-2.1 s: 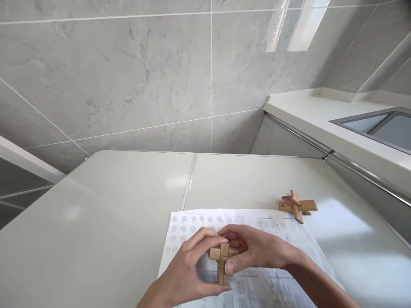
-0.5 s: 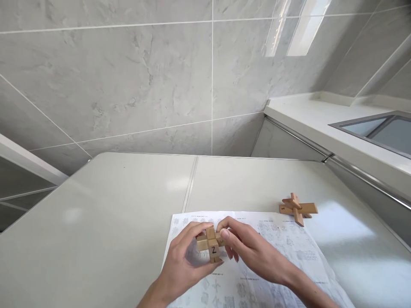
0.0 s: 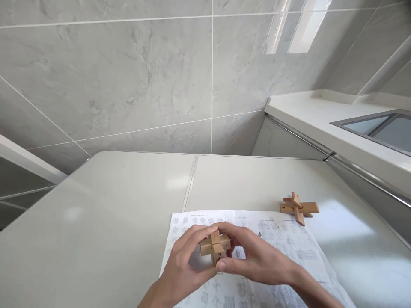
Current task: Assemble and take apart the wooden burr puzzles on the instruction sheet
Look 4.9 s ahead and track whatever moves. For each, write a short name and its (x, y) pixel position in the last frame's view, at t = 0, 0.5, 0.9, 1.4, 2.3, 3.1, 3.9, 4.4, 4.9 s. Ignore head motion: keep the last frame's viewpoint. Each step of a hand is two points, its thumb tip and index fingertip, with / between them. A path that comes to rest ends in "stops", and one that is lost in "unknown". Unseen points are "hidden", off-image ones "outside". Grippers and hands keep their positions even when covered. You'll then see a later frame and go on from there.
flat notched wooden slat marked 1: (293, 203) (293, 203) (293, 203) (293, 203) (293, 203) (293, 203) (293, 203) (318, 194) (206, 224)
flat slotted wooden slat marked 2: (299, 214) (299, 214) (299, 214) (299, 214) (299, 214) (299, 214) (299, 214) (315, 187) (214, 242)
flat notched wooden slat marked 3: (301, 208) (301, 208) (301, 208) (301, 208) (301, 208) (301, 208) (301, 208) (316, 195) (213, 233)
pale notched wooden block marked 1: (216, 248) (216, 253) (216, 253) (216, 253) (215, 250) (260, 210) (272, 208) stops
pale notched wooden block marked 2: (218, 247) (220, 254) (220, 254) (220, 254) (219, 249) (260, 210) (272, 208) stops
pale notched wooden block marked 3: (213, 246) (212, 251) (212, 251) (212, 251) (210, 248) (260, 210) (273, 210) stops
left hand: (224, 263)/(220, 229) (227, 272)/(220, 231) (227, 272)/(220, 232) (227, 270)/(220, 232) (225, 270)/(215, 228) (216, 244)/(215, 227) (224, 258)/(226, 237) (223, 258)/(227, 229) (214, 250)/(215, 219)
right hand: (213, 273)/(204, 242) (221, 272)/(205, 248) (221, 272)/(206, 248) (220, 272)/(205, 248) (221, 243)/(219, 251) (262, 213)/(263, 216) (297, 226)/(293, 227) (310, 204)/(309, 214) (218, 242)/(222, 260)

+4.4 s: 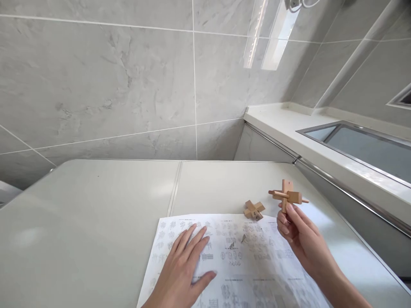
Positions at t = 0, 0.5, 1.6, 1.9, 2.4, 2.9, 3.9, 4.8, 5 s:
flat notched wooden slat marked 1: (289, 197) (191, 236) (202, 256) (202, 254) (202, 256) (199, 254) (195, 249) (168, 223) (169, 227)
flat slotted wooden slat marked 2: (286, 191) (199, 253) (201, 256) (200, 258) (198, 266) (198, 262) (199, 231) (201, 230) (197, 237)
flat notched wooden slat marked 3: (287, 198) (198, 245) (198, 253) (197, 256) (195, 262) (196, 258) (207, 239) (206, 232) (202, 237)
left hand: (210, 269)/(213, 238) (199, 263)/(200, 229) (217, 294)/(198, 233) (216, 300)/(201, 232) outside/(200, 233) (204, 300)/(198, 231) (203, 255)/(207, 244) (165, 227)/(168, 229) (165, 229)/(166, 232)
right hand: (284, 206)/(284, 215) (204, 253)/(208, 271) (212, 240)/(215, 262) (211, 243)/(218, 265) (208, 250)/(218, 273) (207, 247)/(220, 270) (212, 230)/(223, 256) (217, 226)/(230, 253) (214, 231)/(226, 258)

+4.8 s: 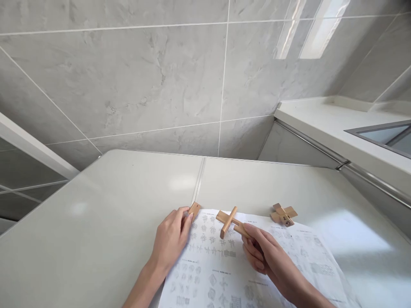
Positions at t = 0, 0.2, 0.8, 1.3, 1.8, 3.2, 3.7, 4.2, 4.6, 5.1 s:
flat slotted wooden slat marked 2: (228, 222) (225, 228) (220, 248) (206, 237) (210, 236) (203, 224) (203, 218) (204, 219) (204, 213) (201, 217)
flat notched wooden slat marked 3: (234, 225) (230, 229) (225, 248) (235, 238) (231, 232) (209, 230) (208, 225) (209, 225) (214, 217) (209, 224)
pale notched wooden block marked 1: (283, 215) (283, 215) (283, 215) (283, 215) (283, 215) (283, 215) (283, 215) (283, 212) (263, 212) (225, 255)
pale notched wooden block marked 2: (283, 215) (283, 215) (283, 215) (283, 215) (283, 215) (283, 215) (283, 215) (283, 212) (263, 212) (220, 246)
pale notched wooden block marked 3: (284, 217) (284, 217) (284, 217) (284, 217) (284, 217) (284, 217) (284, 217) (283, 212) (263, 212) (229, 247)
left hand: (191, 214)/(193, 217) (190, 216)/(191, 219) (231, 302)/(216, 216) (219, 269)/(210, 214) (218, 260)/(216, 218) (208, 236)/(207, 208) (207, 231)/(204, 205) (208, 231)/(203, 206) (219, 242)/(219, 220) (230, 268)/(233, 234)
right hand: (244, 221)/(257, 251) (241, 225)/(252, 255) (235, 239)/(252, 266) (246, 229)/(265, 257) (233, 232)/(241, 258) (229, 265)/(237, 274) (262, 235)/(263, 239) (282, 216)/(300, 239) (267, 218)/(280, 237) (228, 264)/(239, 276)

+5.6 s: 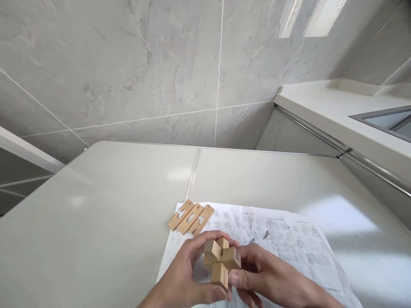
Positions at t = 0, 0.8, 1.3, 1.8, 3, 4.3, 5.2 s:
pale notched wooden block marked 1: (221, 265) (224, 258) (219, 250) (201, 228) (220, 242) (221, 253) (162, 269)
pale notched wooden block marked 2: (215, 252) (215, 243) (224, 241) (230, 238) (236, 242) (228, 247) (169, 257)
pale notched wooden block marked 3: (229, 258) (226, 248) (219, 243) (204, 223) (242, 223) (236, 243) (178, 249)
left hand: (235, 306)/(234, 246) (238, 286)/(225, 234) (227, 264)/(230, 235) (198, 234)/(213, 217) (225, 261)/(222, 224) (237, 269)/(244, 234) (179, 266)/(166, 239)
right hand: (227, 280)/(232, 299) (224, 254)/(218, 256) (222, 259)/(224, 228) (231, 251)/(228, 222) (251, 232)/(255, 242) (254, 259)/(244, 259) (268, 266)/(260, 270)

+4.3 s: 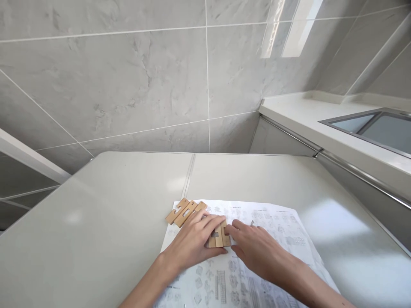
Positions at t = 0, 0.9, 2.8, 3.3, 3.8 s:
pale notched wooden block marked 1: (211, 240) (162, 255) stops
pale notched wooden block marked 2: (218, 236) (168, 246) (167, 250) stops
pale notched wooden block marked 3: (225, 234) (176, 238) (174, 244) stops
left hand: (225, 253)/(229, 221) (176, 253)/(165, 230) (165, 201)/(163, 207) stops
right hand: (240, 245)/(232, 246) (247, 244)/(242, 250) unknown

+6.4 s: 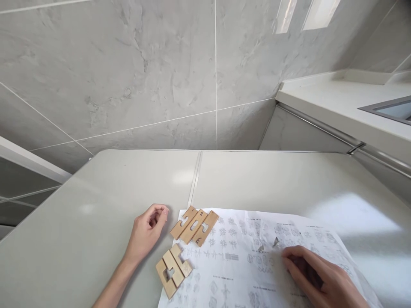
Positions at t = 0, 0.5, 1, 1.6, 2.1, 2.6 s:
flat notched wooden slat marked 1: (184, 222) (184, 222) (188, 216) (203, 212) (247, 235) (247, 240)
flat slotted wooden slat marked 2: (193, 226) (193, 226) (197, 220) (205, 222) (249, 250) (251, 257)
flat notched wooden slat marked 3: (205, 228) (205, 228) (206, 228) (214, 231) (258, 267) (261, 274)
left hand: (168, 211)/(168, 217) (171, 214)/(170, 217) (193, 224)/(186, 229) (205, 228)/(197, 235) (248, 261)/(239, 260) (238, 245)/(235, 249)

